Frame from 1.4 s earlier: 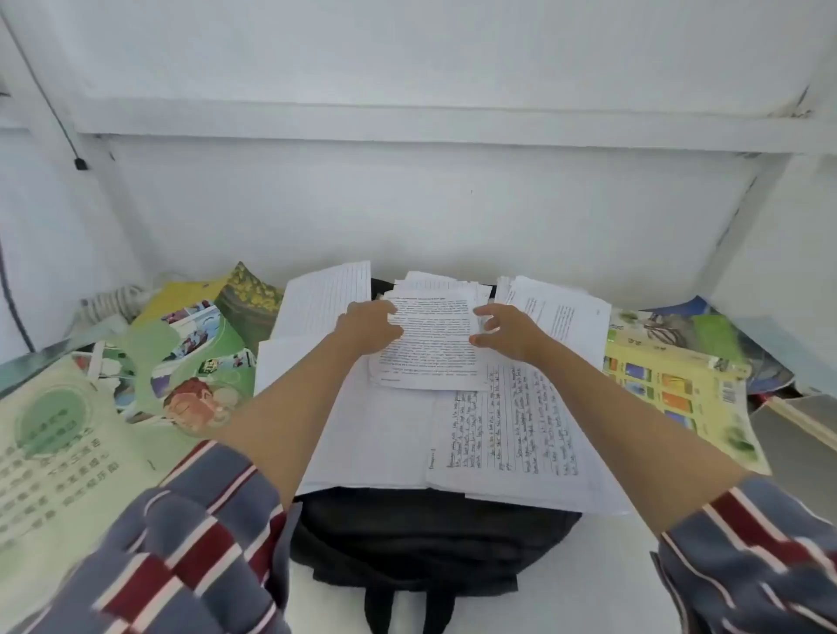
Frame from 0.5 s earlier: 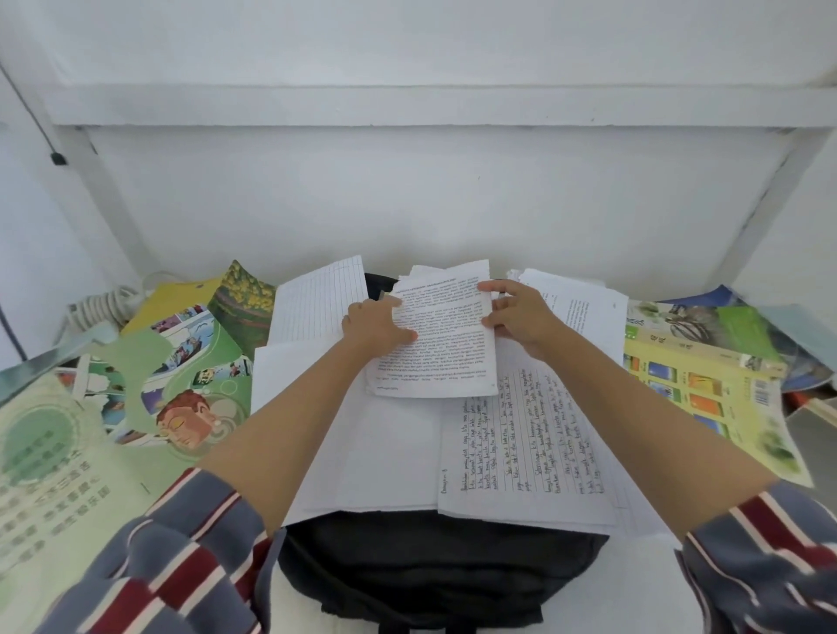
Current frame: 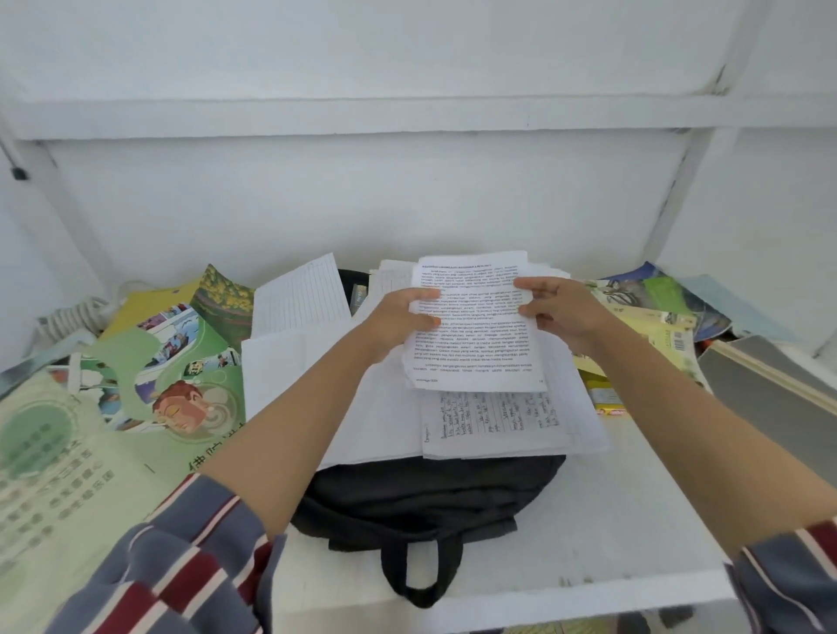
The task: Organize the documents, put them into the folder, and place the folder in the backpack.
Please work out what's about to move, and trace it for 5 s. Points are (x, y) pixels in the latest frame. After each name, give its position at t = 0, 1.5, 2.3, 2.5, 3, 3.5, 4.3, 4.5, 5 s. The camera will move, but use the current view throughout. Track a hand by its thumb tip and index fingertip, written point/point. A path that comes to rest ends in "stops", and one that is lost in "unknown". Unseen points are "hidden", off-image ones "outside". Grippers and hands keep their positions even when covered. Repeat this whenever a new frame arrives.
stack of printed papers: (476, 323) (444, 349) (391, 391) (366, 363) (328, 390) (317, 352) (312, 314) (321, 309) (467, 337)
handwritten paper sheets: (494, 416) (446, 423) (399, 444) (376, 449) (350, 453) (337, 433) (329, 376) (340, 373) (485, 412)
left hand: (438, 326)/(442, 297) (405, 352)/(404, 322) (353, 394)/(355, 343) (324, 371)/(324, 324) (287, 393)/(281, 360) (272, 353)/(270, 317) (290, 318)/(275, 294) (295, 312)/(282, 286) (424, 331)/(423, 299)
right hand: (520, 311)/(510, 287) (474, 351)/(466, 313) (417, 381)/(418, 347) (403, 356)/(400, 320) (362, 379)/(358, 345) (353, 340)/(341, 307) (334, 303)/(328, 273) (342, 293)/(339, 258) (494, 325)/(486, 280)

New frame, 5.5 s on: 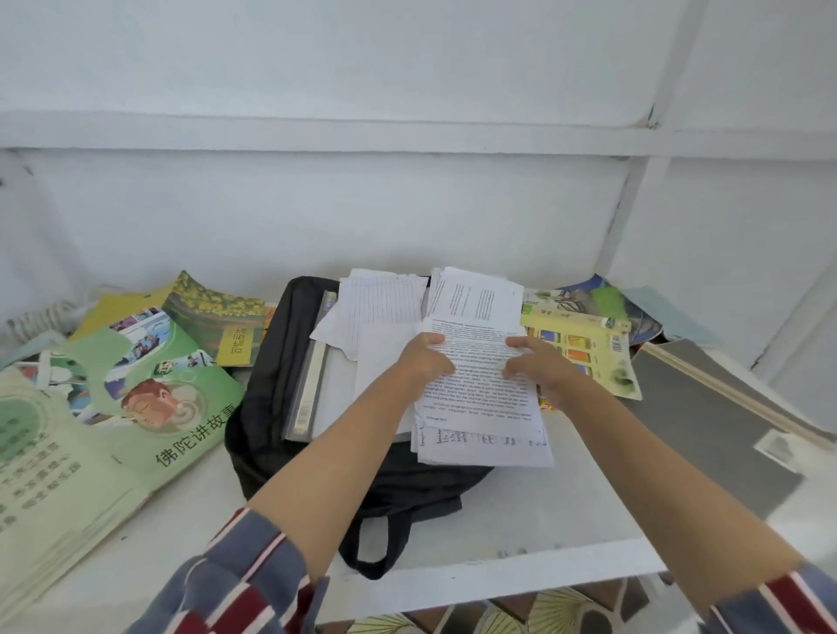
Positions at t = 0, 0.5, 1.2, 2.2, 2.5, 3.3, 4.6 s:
stack of printed papers: (479, 386) (431, 352) (420, 388) (424, 358) (439, 306) (452, 319) (452, 251)
handwritten paper sheets: (481, 446) (435, 425) (424, 452) hidden hidden hidden hidden
left hand: (454, 374)/(446, 342) (404, 349)/(389, 315) (393, 384)/(385, 353) (376, 351)/(372, 344) (400, 293)/(408, 272) (431, 317)/(436, 295) (412, 251)/(411, 203)
right hand: (503, 377)/(500, 345) (462, 343)/(462, 304) (447, 378)/(450, 347) (450, 356)/(450, 357) (465, 301)/(458, 281) (478, 324)/(483, 301) (487, 262)/(502, 215)

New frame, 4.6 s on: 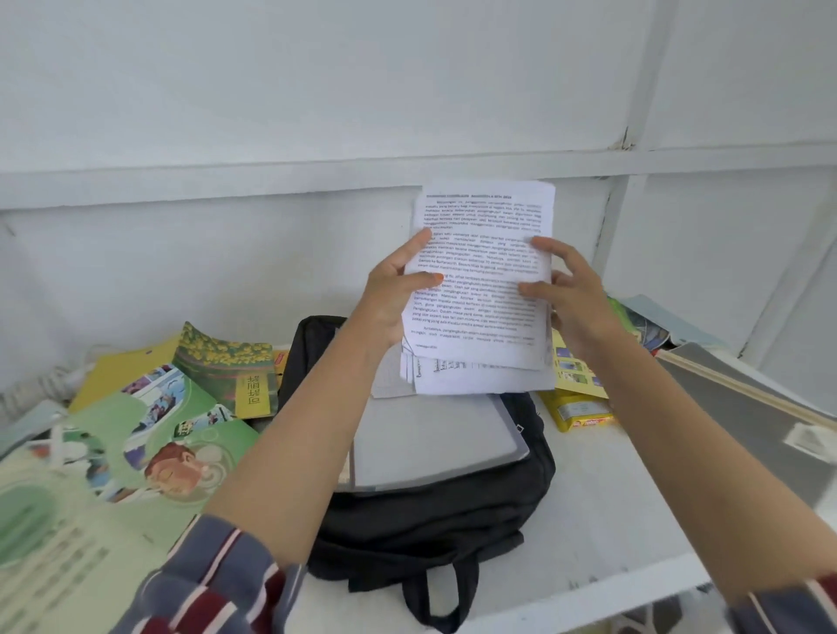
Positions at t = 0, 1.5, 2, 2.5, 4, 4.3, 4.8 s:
stack of printed papers: (480, 281) (470, 315) (409, 357) (404, 359) (404, 361) (403, 363) (409, 341)
left hand: (440, 285)/(432, 237) (443, 310)/(441, 284) (388, 356)/(367, 331) (387, 353)/(369, 329) (384, 354)/(373, 314) (392, 356)/(377, 321) (389, 339)/(362, 292)
right hand: (517, 289)/(528, 243) (501, 310)/(501, 284) (443, 345)/(436, 318) (427, 343)/(440, 313) (426, 348)/(432, 313) (425, 348)/(432, 312) (430, 328)/(438, 280)

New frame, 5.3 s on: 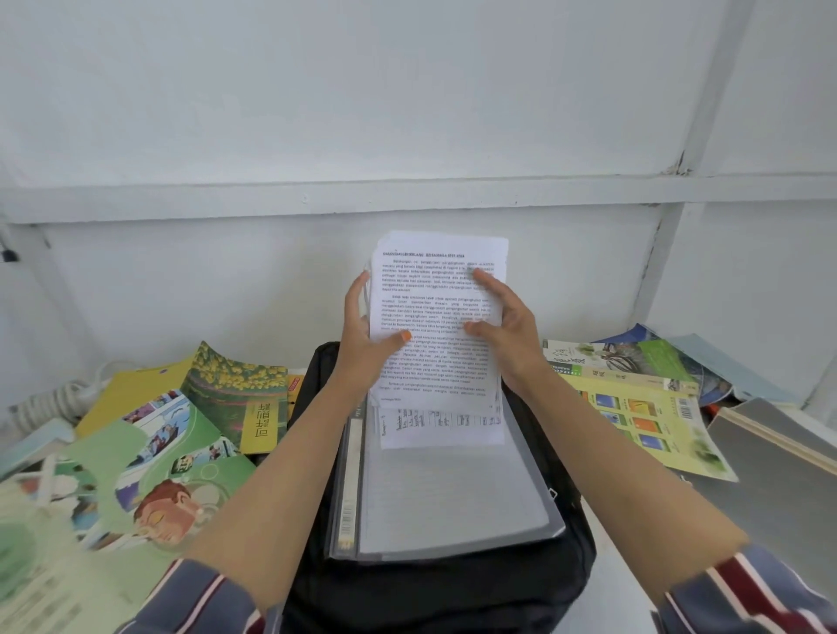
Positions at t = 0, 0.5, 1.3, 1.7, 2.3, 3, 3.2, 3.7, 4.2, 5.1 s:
stack of printed papers: (438, 331) (447, 351) (446, 359) (455, 368) (597, 384) (555, 380) (491, 387) (380, 434) (383, 436) (385, 440)
translucent plastic folder: (442, 457) (442, 457) (442, 457) (442, 457) (442, 457) (432, 452) (379, 449) (316, 457) (310, 459) (310, 462)
left hand: (409, 337)/(374, 275) (418, 379)/(423, 343) (414, 386)/(425, 350) (426, 415)/(443, 369) (514, 423)/(488, 379) (366, 356)/(376, 350) (233, 369)/(247, 358) (127, 440)/(167, 422) (308, 455)/(296, 403) (286, 462)/(286, 409)
right hand: (462, 331)/(466, 278) (469, 376)/(466, 353) (472, 379)/(466, 354) (481, 386)/(477, 351) (624, 378)/(619, 331) (581, 374)/(572, 329) (518, 381)/(510, 333) (401, 428)/(400, 379) (402, 431)/(400, 384) (403, 437)/(402, 392)

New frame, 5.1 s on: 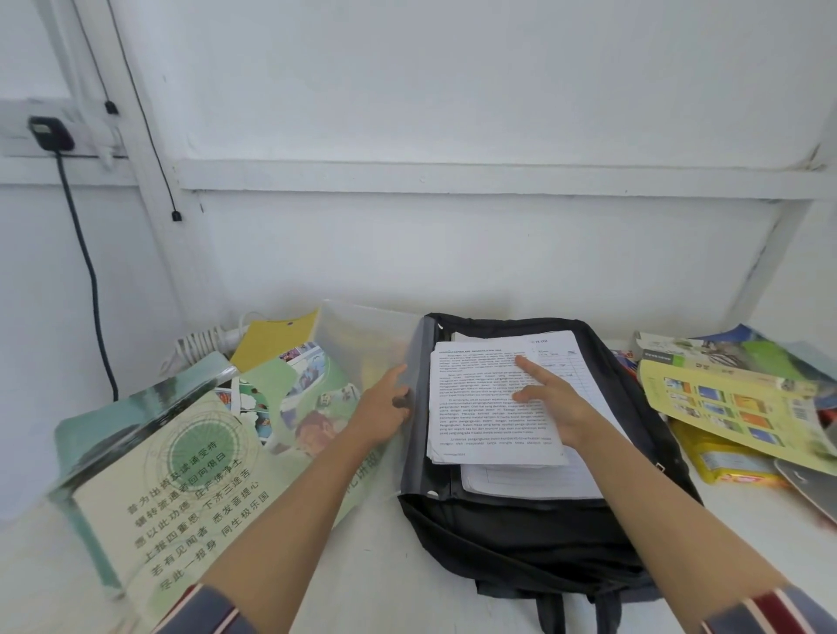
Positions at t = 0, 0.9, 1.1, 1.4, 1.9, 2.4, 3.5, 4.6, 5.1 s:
stack of printed papers: (492, 401) (493, 392) (479, 401) (458, 389) (428, 383) (492, 388) (384, 370) (367, 362) (361, 366)
translucent plastic folder: (425, 412) (422, 410) (420, 413) (438, 414) (436, 410) (436, 410) (442, 412) stops
left hand: (406, 409)/(404, 364) (409, 398)/(420, 393) (415, 386)/(422, 371) (412, 376)/(415, 375) (413, 376)/(411, 368) (418, 375)/(413, 378) (319, 334)/(294, 318) (325, 347)/(327, 313) (327, 361)/(329, 338)
right hand: (512, 400)/(508, 361) (515, 387)/(511, 346) (501, 394)/(493, 353) (477, 384)/(477, 346) (445, 379)/(454, 341) (508, 376)/(493, 347) (414, 359)/(417, 335) (429, 346)/(415, 344) (428, 339)/(431, 334)

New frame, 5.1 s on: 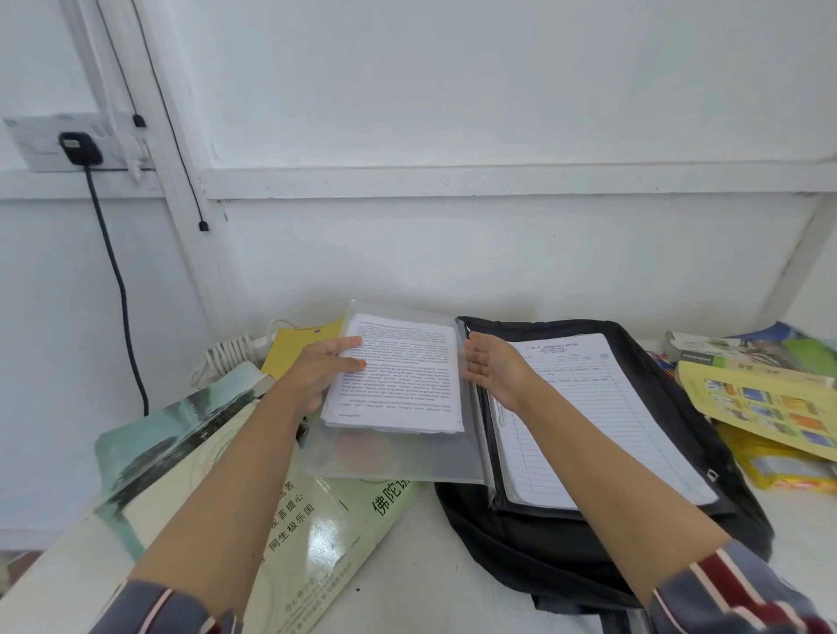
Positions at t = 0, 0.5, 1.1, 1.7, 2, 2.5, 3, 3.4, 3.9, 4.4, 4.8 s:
stack of printed papers: (396, 374) (442, 347) (606, 401) (594, 409) (601, 413) (650, 367) (831, 365) outside (813, 386) stops
translucent plastic folder: (484, 416) (520, 417) (595, 418) (576, 426) (585, 432) (631, 396) (819, 396) (835, 415) (807, 412) stops
left hand: (364, 369)/(362, 346) (429, 327)/(427, 288) (636, 344)/(599, 319) (521, 412)/(507, 380) (525, 411)/(518, 380) (564, 367)/(563, 324) (733, 363)/(720, 320) (754, 391)/(731, 353) (728, 390)/(709, 353) (720, 393)/(696, 355) (714, 379)/(687, 347)
right hand: (464, 345)/(465, 339) (475, 308)/(476, 303) (631, 381)/(626, 381) (628, 417)/(608, 378) (634, 416)/(611, 383) (693, 368)/(666, 328) outside outside outside/(816, 350) outside/(814, 355) outside/(813, 359)

